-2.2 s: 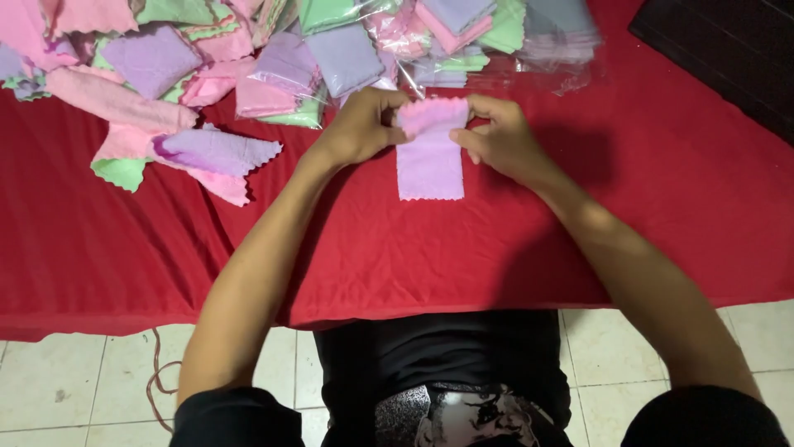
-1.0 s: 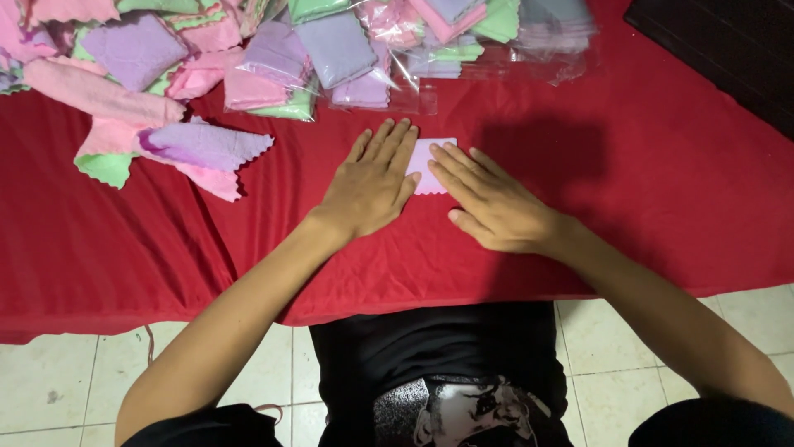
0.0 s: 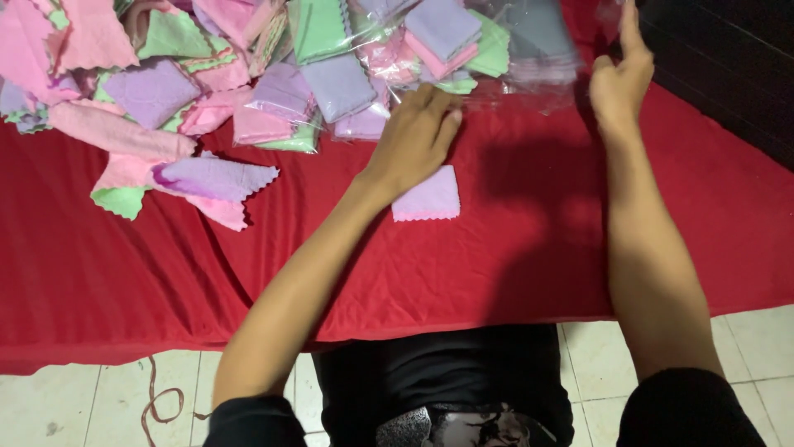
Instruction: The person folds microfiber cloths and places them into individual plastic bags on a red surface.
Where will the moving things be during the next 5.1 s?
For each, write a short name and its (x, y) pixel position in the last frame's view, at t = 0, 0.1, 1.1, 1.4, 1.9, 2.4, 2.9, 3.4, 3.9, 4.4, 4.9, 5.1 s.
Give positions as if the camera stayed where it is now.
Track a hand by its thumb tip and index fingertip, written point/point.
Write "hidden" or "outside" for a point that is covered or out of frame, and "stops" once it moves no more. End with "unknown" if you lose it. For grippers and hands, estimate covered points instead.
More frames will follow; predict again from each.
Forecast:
clear plastic bag: (608, 20) (611, 18) (422, 83) (424, 86) (414, 79) (419, 83) (414, 75) (411, 75) (407, 80) (405, 77) stops
left hand: (457, 112)/(458, 110) (458, 94)/(464, 99) (414, 62)/(415, 62) (419, 56)/(419, 61) (394, 51)/(371, 41) (413, 43)/(407, 43) (369, 43)/(391, 23) (374, 50)/(381, 30) (358, 54)/(372, 32) (360, 55)/(383, 42) (359, 42)/(353, 13) (371, 41)/(360, 5)
right hand: (604, 65)/outside (597, 59)/outside (458, 133)/(433, 116) (457, 126)/(440, 90) (453, 117)/(444, 75) (457, 109)/(451, 81) (445, 107)/(456, 106) (452, 111)/(442, 73) (454, 117)/(444, 109) (451, 123)/(422, 92) (443, 135)/(436, 71) (452, 132)/(432, 70)

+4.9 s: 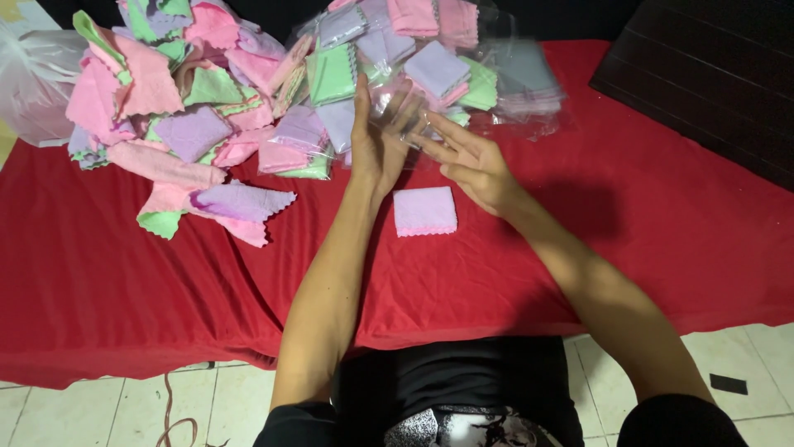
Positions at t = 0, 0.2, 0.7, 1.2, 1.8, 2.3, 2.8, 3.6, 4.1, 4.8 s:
lavender and pink cloth: (424, 211) (424, 211) (424, 211) (424, 211) (445, 167) (436, 157) (439, 154) (444, 152) (439, 135) (444, 118)
clear plastic bag: (404, 118) (408, 119) (409, 125) (396, 120) (382, 117) (405, 114) (423, 115) (436, 131) (437, 128) (442, 118)
left hand: (364, 95)/(360, 71) (374, 93)/(365, 65) (374, 94)/(366, 71) (355, 83)/(343, 65) (338, 91)/(310, 61) (391, 111)/(374, 61) (400, 101)/(419, 74) (431, 116)/(444, 87) (433, 125)/(431, 88) (441, 119)/(445, 109)
right hand: (439, 169)/(431, 116) (446, 167)/(427, 115) (438, 163)/(403, 143) (452, 156)/(440, 137) (453, 148)/(463, 121) (450, 137)/(468, 121) (453, 137)/(470, 121) (458, 133)/(476, 110) (459, 134)/(479, 112) (459, 120)/(474, 109)

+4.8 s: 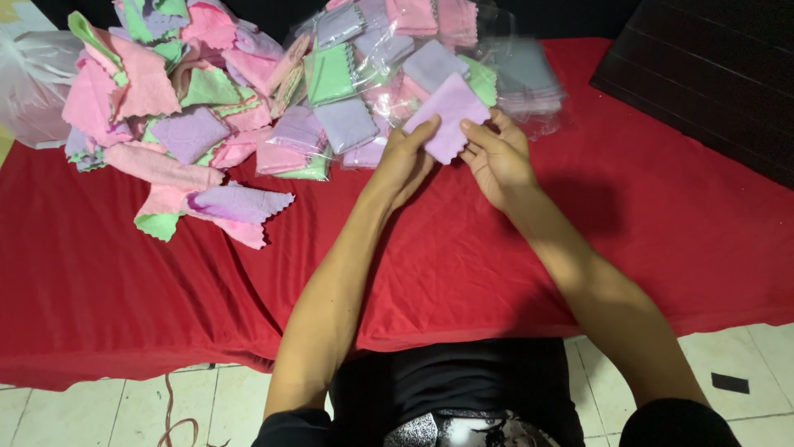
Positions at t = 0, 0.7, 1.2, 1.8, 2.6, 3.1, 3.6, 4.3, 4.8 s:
lavender and pink cloth: (447, 118) (458, 114) (415, 130) (413, 130) (414, 129) (416, 130) (428, 137) (407, 108) (430, 96)
clear plastic bag: (444, 117) (448, 111) (418, 138) (417, 139) (417, 138) (420, 138) (431, 138) (407, 108) (430, 96)
left hand: (443, 118)/(447, 107) (366, 97)/(408, 102) (366, 96)/(431, 81) (380, 96)/(422, 77) (379, 102)/(422, 81) (393, 101)/(428, 99) (417, 105)/(416, 126) (382, 92)/(386, 109) (351, 93)/(367, 109)
right hand: (461, 119)/(476, 108) (463, 131)/(479, 120) (415, 174)/(406, 128) (401, 192)/(404, 127) (422, 173)/(406, 129) (420, 175)/(408, 123) (438, 156)/(424, 121) (438, 144)/(431, 107) (456, 94)/(453, 77)

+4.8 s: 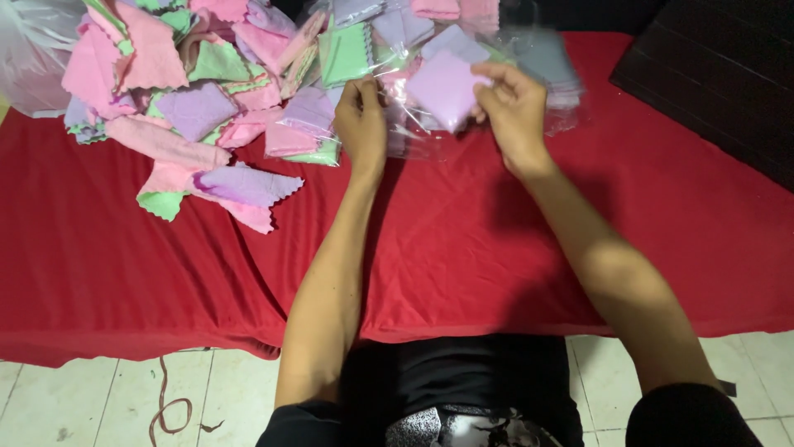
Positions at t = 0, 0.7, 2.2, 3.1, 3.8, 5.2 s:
lavender and pink cloth: (448, 88) (428, 6) outside hidden hidden hidden
clear plastic bag: (448, 88) (428, 6) outside hidden hidden hidden
green and pink cloth: (217, 62) (217, 62) (236, 56) (216, 15) (486, 194) (454, 215)
left hand: (367, 81)/(382, 99) (391, 94)/(399, 96) (256, 68)/(230, 54) outside (481, 142)/(471, 142) (381, 185)/(381, 158)
right hand: (476, 87)/(474, 69) (423, 25)/outside (484, 146)/(473, 148) (484, 147)/(472, 148) (487, 177)/(474, 145) (514, 174)/(509, 171)

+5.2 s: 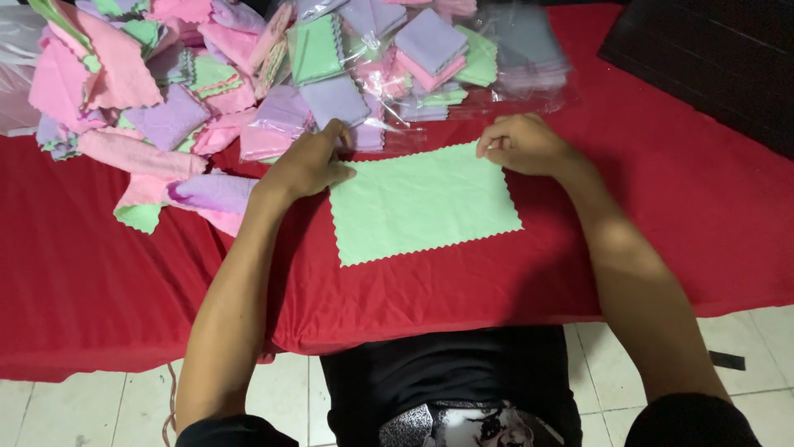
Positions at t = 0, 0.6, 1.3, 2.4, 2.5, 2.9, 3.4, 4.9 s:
green and pink cloth: (426, 202) (436, 193) (451, 192) (456, 193) (455, 192) (447, 194) (425, 193) (427, 200)
left hand: (351, 177)/(350, 149) (348, 167)/(365, 150) (431, 146)/(435, 131) (439, 210)/(435, 178) (444, 224)/(435, 181) (449, 143)/(434, 133) (407, 160)/(401, 134) (442, 154)/(437, 141)
right hand: (487, 157)/(482, 154) (364, 214)/(351, 211) (461, 219)/(444, 195) (497, 202)/(507, 159) (496, 200)/(507, 153) (468, 195)/(481, 140) (430, 228)/(421, 226) (441, 281)/(406, 248)

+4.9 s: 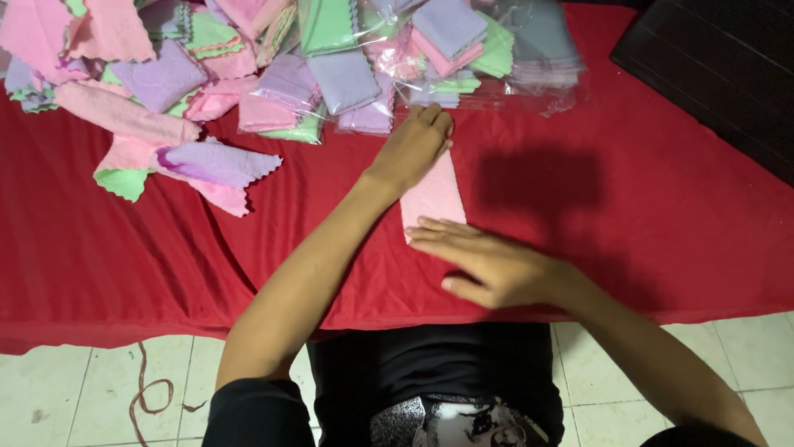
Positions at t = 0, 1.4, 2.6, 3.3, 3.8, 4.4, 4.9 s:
green and pink cloth: (433, 195) (428, 169) (426, 197) (440, 189) (444, 189) (438, 187) (438, 187)
clear plastic bag: hidden hidden hidden (542, 49) (546, 48) (493, 65) (462, 97)
left hand: (449, 147)/(445, 134) (415, 165)/(399, 126) (423, 202)/(421, 167) (439, 174)/(429, 162) (460, 197)/(469, 159) (469, 30)/(464, 22) (466, 58)/(459, 77)
right hand: (445, 280)/(411, 244) (438, 162)/(437, 143) (437, 235)/(421, 187) (569, 83)/(573, 46) (569, 52)/(578, 41) (523, 106)/(507, 44) (491, 86)/(488, 96)

